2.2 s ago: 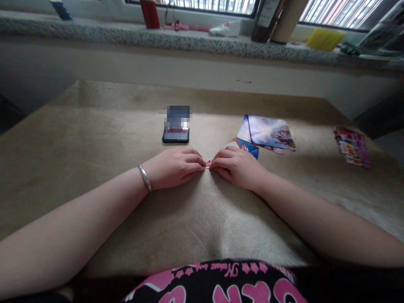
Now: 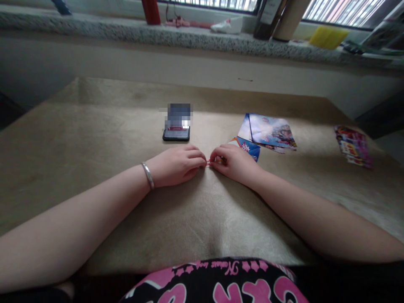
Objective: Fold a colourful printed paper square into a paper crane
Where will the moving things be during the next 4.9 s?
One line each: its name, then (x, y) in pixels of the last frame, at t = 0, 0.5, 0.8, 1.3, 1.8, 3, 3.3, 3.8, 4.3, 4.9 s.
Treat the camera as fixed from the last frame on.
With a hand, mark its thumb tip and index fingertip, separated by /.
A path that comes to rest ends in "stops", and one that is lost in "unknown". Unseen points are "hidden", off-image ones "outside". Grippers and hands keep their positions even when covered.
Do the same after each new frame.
colourful folded paper square: (242, 148) (242, 149) (242, 149) (235, 144) (230, 143) (228, 145) (227, 145) (225, 145) stops
right hand: (211, 164)/(212, 164) (211, 165)/(212, 164) (211, 165)/(212, 164) (213, 166)/(212, 168) (216, 167)/(211, 166) (215, 170)/(207, 170) (216, 170)/(205, 169) (225, 168)/(213, 170) (226, 168)/(215, 168) (235, 164)/(224, 166)

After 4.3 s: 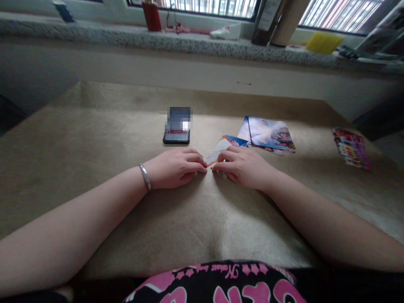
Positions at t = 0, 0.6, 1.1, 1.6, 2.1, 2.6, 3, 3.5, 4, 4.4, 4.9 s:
colourful folded paper square: (223, 148) (223, 151) (225, 152) (227, 153) (227, 153) (228, 154) (228, 155) (223, 153) (224, 154) (228, 155) (228, 156)
left hand: (196, 172)/(209, 174) (196, 170)/(208, 173) (197, 170)/(208, 173) (196, 170)/(208, 174) (196, 171)/(207, 174) (195, 171)/(205, 175) (194, 172)/(200, 175) (197, 172)/(207, 172) (196, 172)/(201, 175) (193, 171)/(196, 177) (194, 172)/(193, 177)
right hand: (224, 170)/(214, 170) (234, 166)/(222, 169) (239, 166)/(226, 168) (249, 162)/(235, 167) (254, 162)/(238, 167) (259, 161)/(243, 166) (265, 160)/(250, 166) (237, 170)/(223, 169) (238, 170)/(225, 170) (253, 165)/(242, 171) (258, 163)/(249, 171)

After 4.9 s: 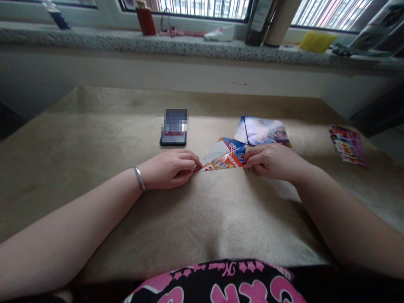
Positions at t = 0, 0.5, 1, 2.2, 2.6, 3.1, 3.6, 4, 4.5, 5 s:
colourful folded paper square: (225, 156) (224, 154) (218, 155) (218, 160) (219, 161) (221, 162) (223, 165) (226, 162) (221, 163) (221, 165)
left hand: (191, 173)/(190, 179) (193, 172)/(200, 174) (202, 171)/(212, 164) (207, 180)/(214, 164) (207, 179)/(216, 158) (210, 180)/(221, 163) (220, 175)/(223, 153) (215, 170)/(216, 157) (205, 177)/(213, 160) (217, 183)/(210, 164)
right hand: (255, 162)/(247, 171) (241, 160)/(237, 157) (233, 159)/(225, 154) (240, 156)/(229, 148) (237, 166)/(235, 170) (230, 181)/(226, 160) (230, 180)/(226, 157) (238, 173)/(233, 153) (237, 175)/(230, 155) (240, 181)/(230, 167)

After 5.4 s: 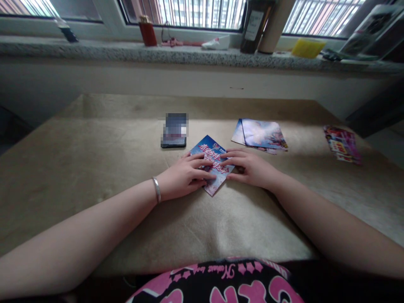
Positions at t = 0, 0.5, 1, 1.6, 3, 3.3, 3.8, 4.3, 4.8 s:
colourful folded paper square: (213, 162) (212, 163) (208, 159) (208, 160) (210, 155) (212, 154) stops
left hand: (205, 182)/(214, 179) (206, 182)/(215, 175) (210, 185)/(217, 170) (208, 185)/(214, 167) (211, 188)/(215, 166) (210, 184)/(214, 153) (212, 180)/(217, 143) (219, 184)/(230, 145) (216, 184)/(223, 138)
right hand: (226, 177)/(221, 169) (229, 170)/(224, 170) (224, 164)/(222, 165) (227, 160)/(226, 162) (225, 152)/(230, 144) (225, 152)/(232, 152) (228, 152)/(232, 153) (230, 148)/(234, 148) (228, 154)/(229, 152)

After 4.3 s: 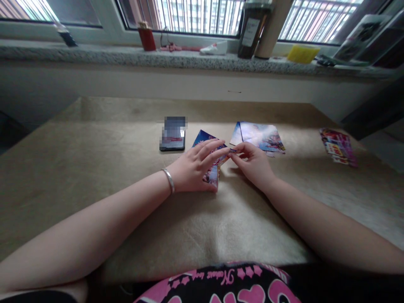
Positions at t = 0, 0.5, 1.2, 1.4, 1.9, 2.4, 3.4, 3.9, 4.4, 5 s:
colourful folded paper square: (212, 157) (212, 159) (213, 163) (215, 161) (218, 151) (213, 148) (213, 161) (214, 160) (214, 160) (213, 151)
left hand: (217, 189)/(228, 152) (215, 190)/(221, 145) (213, 186)/(217, 157) (209, 180)/(210, 168) (211, 167)/(213, 165) (208, 167)/(218, 160) (211, 162)/(210, 161) (210, 160)/(211, 160) (219, 167)/(219, 163) (218, 165)/(216, 165)
right hand: (228, 154)/(232, 154) (226, 160)/(227, 158) (226, 162)/(227, 162) (229, 160)/(231, 159) (228, 156)/(233, 155) (226, 159)/(228, 157) (222, 166)/(217, 166) (225, 168)/(218, 163) (222, 166)/(220, 166) (224, 161)/(222, 161)

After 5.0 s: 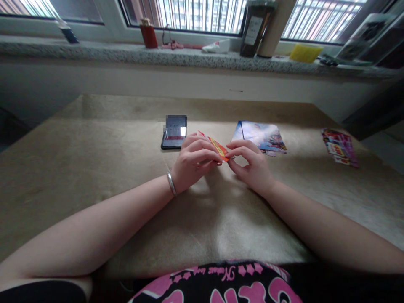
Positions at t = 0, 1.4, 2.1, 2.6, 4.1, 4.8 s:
left hand: (223, 162)/(220, 163) (213, 154)/(213, 155) (217, 159)/(215, 161) (217, 160)/(215, 162) (218, 161)/(214, 166) (208, 156)/(209, 155)

